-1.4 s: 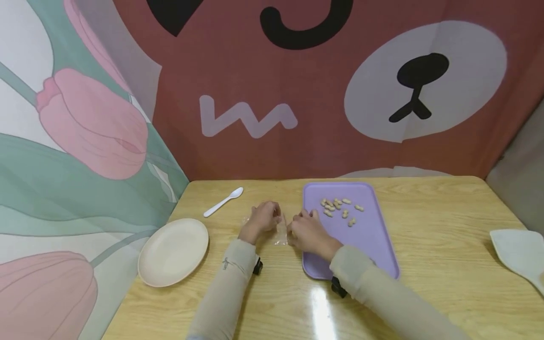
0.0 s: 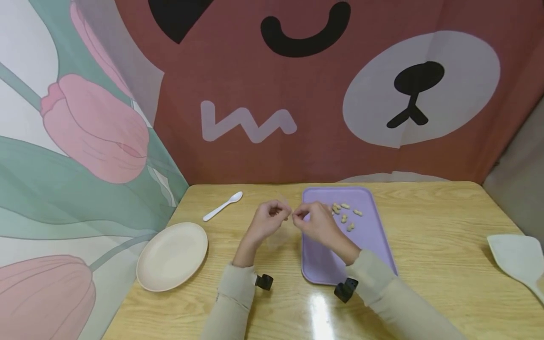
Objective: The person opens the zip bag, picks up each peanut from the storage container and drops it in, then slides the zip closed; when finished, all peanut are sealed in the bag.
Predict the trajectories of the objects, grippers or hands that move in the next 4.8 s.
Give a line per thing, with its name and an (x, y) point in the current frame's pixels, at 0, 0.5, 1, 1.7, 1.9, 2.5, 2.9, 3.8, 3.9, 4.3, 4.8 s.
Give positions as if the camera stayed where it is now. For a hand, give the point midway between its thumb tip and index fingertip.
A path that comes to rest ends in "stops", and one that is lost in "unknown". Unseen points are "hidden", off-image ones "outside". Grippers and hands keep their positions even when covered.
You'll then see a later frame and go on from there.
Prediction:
right hand: (295, 217) (292, 217) (293, 214) (303, 217) (306, 214) (301, 212) (304, 213) (337, 200) (348, 205) (350, 226) (348, 226)

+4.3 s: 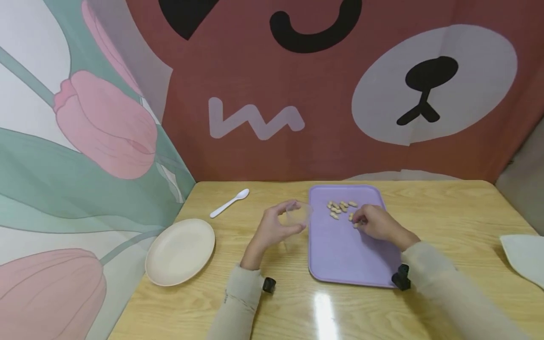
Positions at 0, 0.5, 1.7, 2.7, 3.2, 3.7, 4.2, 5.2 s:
peanut in shell: (357, 225) (354, 223) (294, 206) hidden hidden hidden hidden hidden
peanut in shell: (366, 211) (366, 211) (366, 211) (366, 211) (365, 210) (364, 209) (350, 196) (295, 213)
right hand: (358, 224) (356, 224) (296, 210) (333, 195) (364, 206) (364, 211) (351, 197) (296, 213)

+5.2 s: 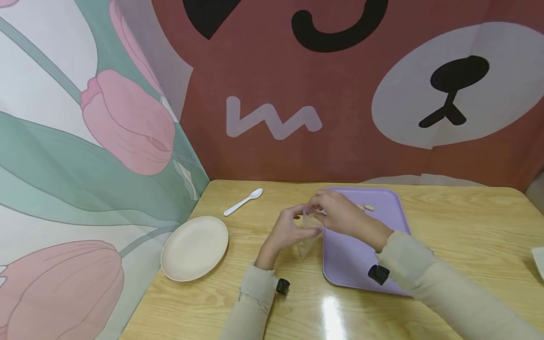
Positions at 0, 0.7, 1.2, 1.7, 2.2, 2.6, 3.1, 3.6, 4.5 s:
peanut in shell: (368, 220) (368, 220) (368, 220) (365, 218) (365, 217) (347, 196) (314, 204) (308, 213) hidden
right hand: (311, 215) (334, 203) (367, 215) (367, 220) (367, 218) (347, 202) (313, 208) (309, 214) (340, 202)

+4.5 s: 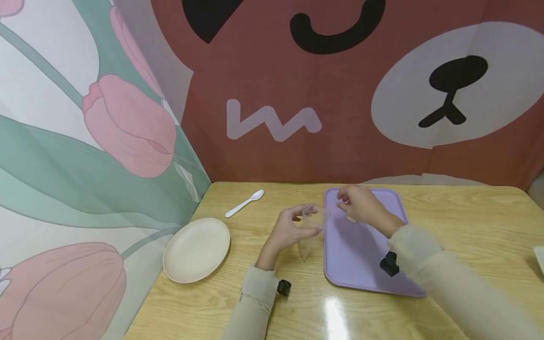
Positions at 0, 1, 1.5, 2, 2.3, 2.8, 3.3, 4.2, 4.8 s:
peanut in shell: (350, 219) (346, 210) (321, 198) (311, 211) (310, 216) hidden hidden hidden hidden
peanut in shell: (370, 207) (370, 207) (370, 207) (370, 207) (370, 207) (370, 207) (370, 207) (365, 196) (316, 206)
right hand: (340, 203) (350, 211) (324, 201) (312, 213) (312, 214) (340, 191) (372, 202) (365, 198) (318, 209)

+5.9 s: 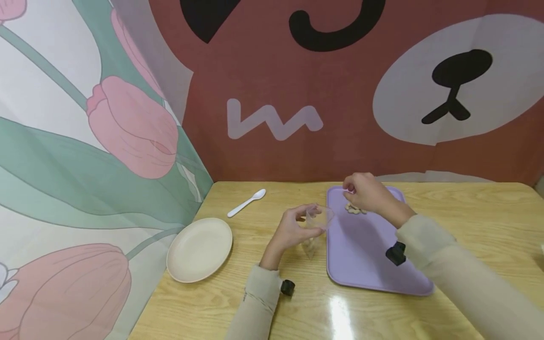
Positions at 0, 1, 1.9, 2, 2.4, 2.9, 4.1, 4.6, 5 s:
peanut in shell: (364, 211) (362, 208) (321, 205) (320, 206) (316, 210) (315, 215) hidden hidden hidden
peanut in shell: (365, 204) (365, 204) (365, 204) (365, 204) (365, 204) (365, 204) (366, 202) (364, 202) (343, 189)
right hand: (346, 194) (370, 210) (325, 207) (323, 209) (319, 213) (318, 210) (368, 204) (367, 202) (347, 192)

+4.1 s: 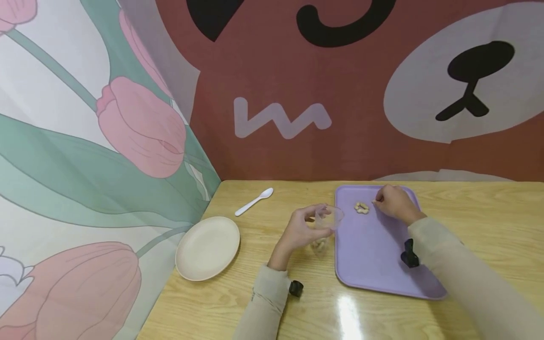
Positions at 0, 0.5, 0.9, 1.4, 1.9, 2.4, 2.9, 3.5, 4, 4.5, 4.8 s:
peanut in shell: (376, 202) (374, 202) (353, 189) (326, 209) (322, 218) hidden hidden hidden hidden hidden hidden
peanut in shell: (363, 211) (363, 211) (363, 211) (363, 211) (363, 211) (363, 211) (363, 211) (361, 211) (353, 197) (328, 209) (325, 215)
right hand: (378, 204) (377, 201) (356, 192) (329, 213) (325, 216) (345, 196) (362, 210) (363, 212) (353, 198) (331, 213) (328, 215)

